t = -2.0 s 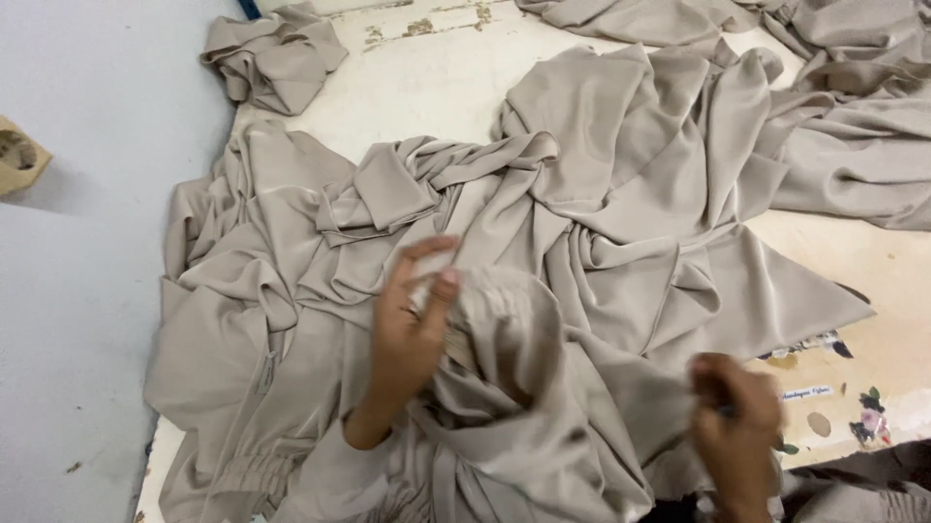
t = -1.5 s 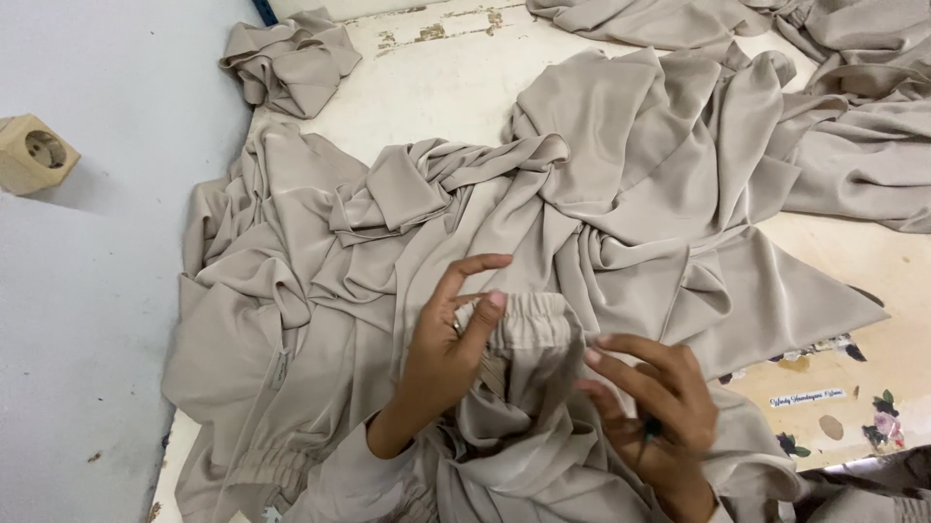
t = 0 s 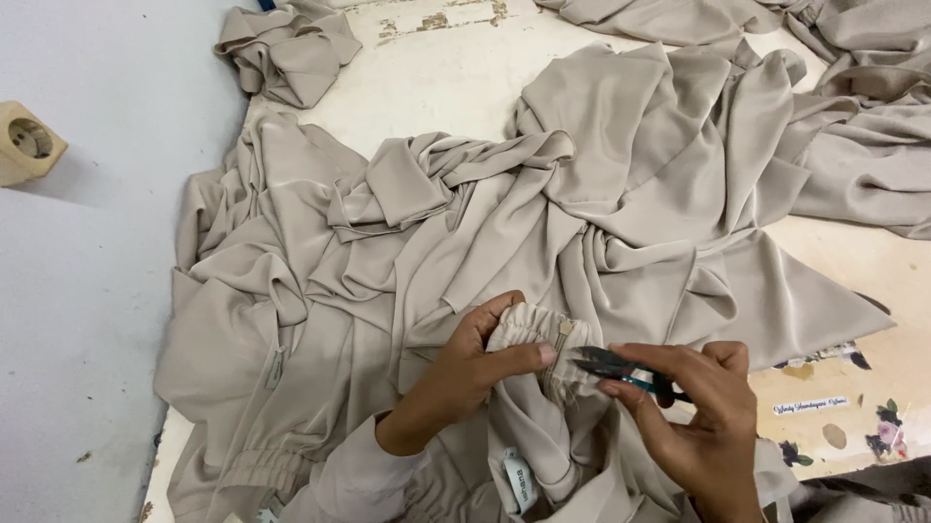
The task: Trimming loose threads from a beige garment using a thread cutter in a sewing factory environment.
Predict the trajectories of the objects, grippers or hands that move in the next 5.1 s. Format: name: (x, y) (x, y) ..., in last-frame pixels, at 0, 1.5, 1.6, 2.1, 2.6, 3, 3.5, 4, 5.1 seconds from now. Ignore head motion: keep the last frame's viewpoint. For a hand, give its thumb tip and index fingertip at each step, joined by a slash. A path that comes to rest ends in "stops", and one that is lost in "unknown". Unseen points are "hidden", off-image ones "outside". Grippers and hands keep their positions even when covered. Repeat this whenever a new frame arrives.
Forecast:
beige garment with elastic waistband: (553, 429) (553, 436) (552, 436) (549, 453) (546, 459) (547, 462) (552, 465) (553, 465) (550, 452)
black and teal thread cutter: (626, 373) (621, 388) (620, 388) (643, 369) (646, 395) (650, 396) (632, 401) (643, 384) (614, 408)
left hand: (545, 350)/(522, 299) (560, 363)/(543, 351) (559, 365)/(543, 351) (567, 400)/(536, 388) (576, 418)/(572, 381) (573, 429)/(577, 396) (575, 437)/(583, 399) (577, 443)/(577, 397) (560, 379)/(543, 359)
right hand: (602, 383)/(620, 353) (600, 387)/(605, 371) (601, 389)/(611, 371) (613, 389)/(609, 341) (602, 379)/(599, 377) (628, 404)/(630, 378) (606, 411)/(602, 399) (616, 395)/(617, 385) (599, 412)/(608, 391)

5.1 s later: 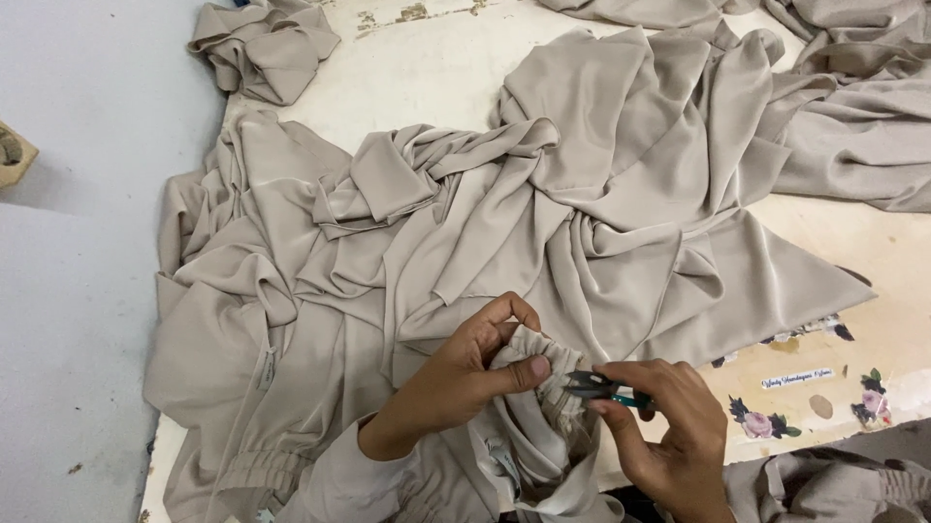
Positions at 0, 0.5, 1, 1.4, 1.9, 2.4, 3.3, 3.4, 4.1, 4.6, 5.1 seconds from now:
beige garment with elastic waistband: (544, 436) (537, 439) (523, 432) (520, 434) (517, 435) (518, 436) (525, 428) (527, 428) (529, 431) (520, 430) (520, 422)
black and teal thread cutter: (605, 389) (636, 408) (617, 440) (570, 396) (556, 392) (561, 397) (667, 431) (650, 398) (592, 385) (598, 428) (604, 390)
left hand: (551, 364)/(534, 345) (553, 370)/(531, 344) (538, 355)/(505, 338) (536, 349)/(503, 338) (530, 345)/(500, 332) (530, 343)/(501, 333) (529, 341)/(502, 330) (527, 341)/(500, 329) (529, 345)/(502, 334) (520, 334)/(502, 325) (503, 318)/(489, 313)
right hand: (591, 395)/(599, 374) (592, 406)/(615, 365) (588, 473)/(596, 436) (573, 401)/(582, 382) (566, 400)/(573, 384) (562, 414)/(574, 383) (626, 416)/(624, 425) (611, 396)/(618, 381) (575, 385)/(585, 370) (565, 419)/(588, 373) (581, 428)/(599, 377)

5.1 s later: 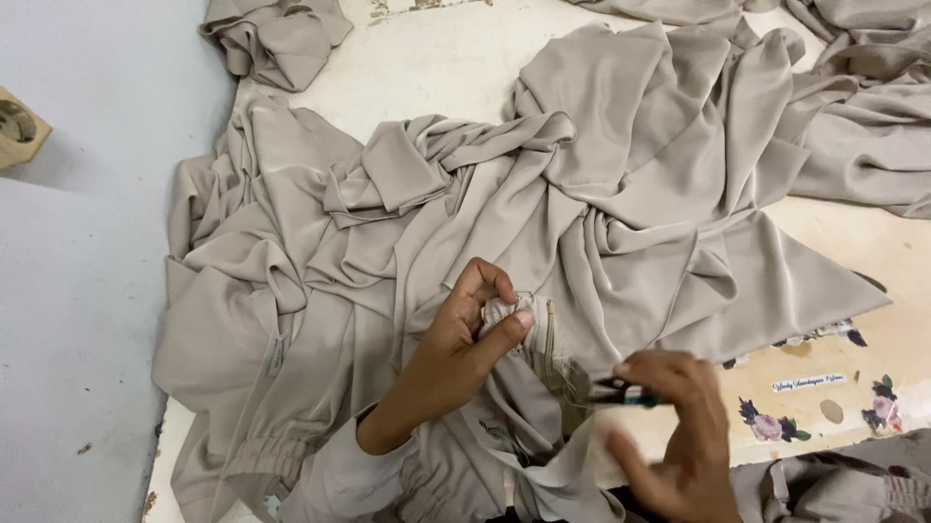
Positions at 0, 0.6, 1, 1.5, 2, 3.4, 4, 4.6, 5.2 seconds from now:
black and teal thread cutter: (626, 392) (603, 382) (593, 376) (583, 366) (596, 397) (586, 378) (584, 376) (602, 393) (607, 398)
right hand: (601, 429)/(622, 379) (589, 386)/(597, 364) (586, 378)/(590, 360) (583, 367)/(594, 353) (572, 389)/(600, 364) (587, 376)/(593, 356) (586, 376)/(593, 357) (595, 388)/(612, 372) (571, 412)/(559, 382)

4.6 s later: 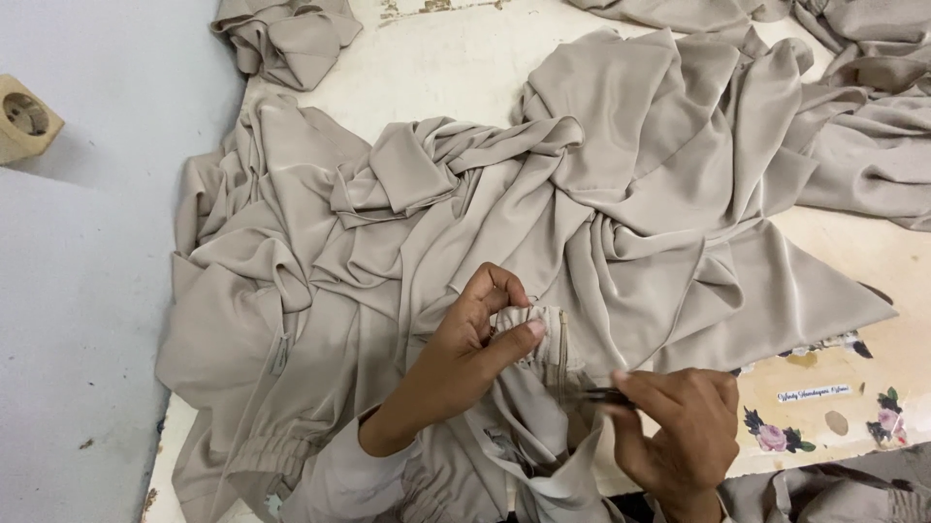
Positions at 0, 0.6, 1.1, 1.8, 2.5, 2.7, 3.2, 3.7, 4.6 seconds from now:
beige garment with elastic waistband: (544, 421) (535, 422) (548, 419) (561, 427) (551, 441) (550, 443) (547, 447) stops
black and teal thread cutter: (608, 395) (614, 401) (619, 405) (699, 387) (673, 356) (638, 378) (611, 389) (599, 385) (629, 381)
left hand: (541, 320)/(524, 313) (545, 327)/(528, 313) (554, 332)/(538, 316) (569, 365)/(540, 321) (564, 393)/(543, 337) (563, 396)/(545, 337) (561, 405)/(543, 342) (563, 417)/(554, 362) (562, 415)/(548, 349)
right hand: (602, 390)/(619, 374) (577, 414)/(565, 384) (584, 358)/(594, 355) (677, 347)/(653, 354) (628, 373)/(652, 325) (621, 395)/(617, 357) (601, 401)/(593, 371) (600, 388)/(599, 370) (598, 416)/(595, 363)

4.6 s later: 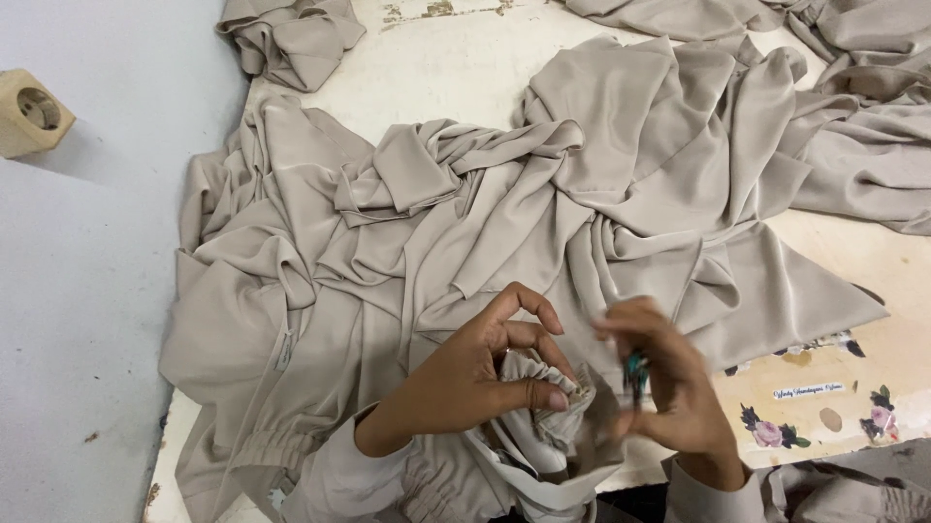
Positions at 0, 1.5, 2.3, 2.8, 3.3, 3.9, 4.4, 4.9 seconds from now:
beige garment with elastic waistband: (553, 442) (582, 419) (579, 418) stops
black and teal thread cutter: (634, 375) (624, 410) (604, 374) (607, 381) (602, 371) (583, 371) (593, 371) (601, 373)
left hand: (570, 406)/(557, 343) (571, 373)/(574, 365) (576, 382)/(578, 370) (577, 396)/(573, 373) (572, 383)/(571, 364) (571, 382)/(570, 366) (581, 392)/(580, 365) (548, 371)/(559, 380)
right hand: (603, 408)/(600, 357) (626, 414)/(611, 389) (607, 379)/(608, 362) (603, 390)/(588, 363) (594, 380)/(598, 356) (584, 376)/(584, 358) (592, 377)/(590, 363) (598, 376)/(599, 363)

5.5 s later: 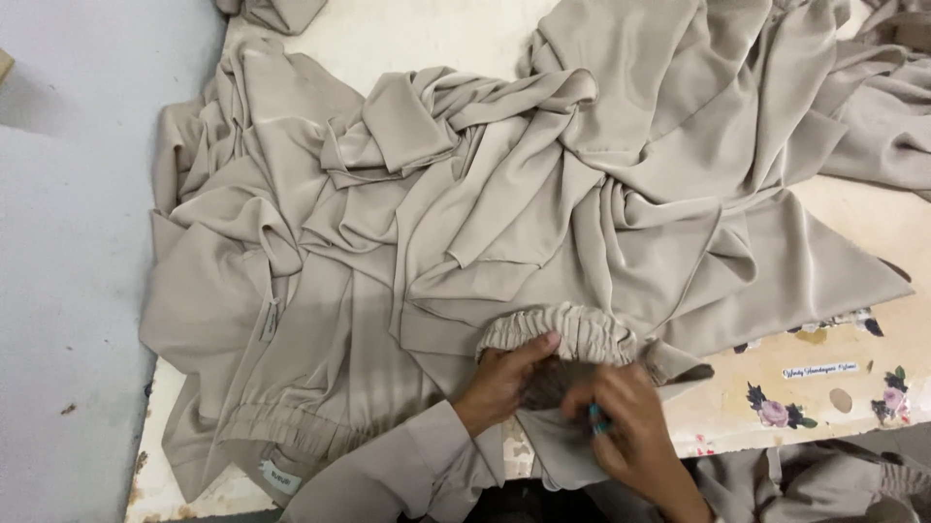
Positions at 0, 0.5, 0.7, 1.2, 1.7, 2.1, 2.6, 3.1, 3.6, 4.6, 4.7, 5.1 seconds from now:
beige garment with elastic waistband: (553, 392) (569, 393) (568, 393) (568, 394) (563, 402) (561, 395) (555, 393) (553, 390) (554, 393) (570, 403) (577, 398) (569, 400)
black and teal thread cutter: (595, 420) (607, 340) (606, 342) (606, 351) (582, 394) (611, 399) (589, 383) (584, 377) (586, 379) (630, 398) (656, 429) (640, 391)
left hand: (554, 336)/(561, 343) (554, 342)/(561, 339) (553, 342)/(561, 342) (554, 342)/(556, 345) (554, 340)/(559, 345) (553, 339)/(556, 340) (551, 337)/(559, 331) (552, 334)/(555, 326) (552, 336)/(557, 332) (576, 372)/(578, 357) (592, 400)/(601, 368) (574, 378)/(571, 367)
right hand: (604, 425)/(574, 410) (612, 350)/(609, 328) (608, 353)/(606, 331) (607, 358)/(614, 341) (585, 382)/(576, 348) (588, 411)/(601, 377) (582, 385)/(593, 371) (580, 380)/(591, 369) (578, 385)/(590, 372) (601, 395)/(607, 399) (614, 440)/(620, 434) (597, 398)/(594, 396)

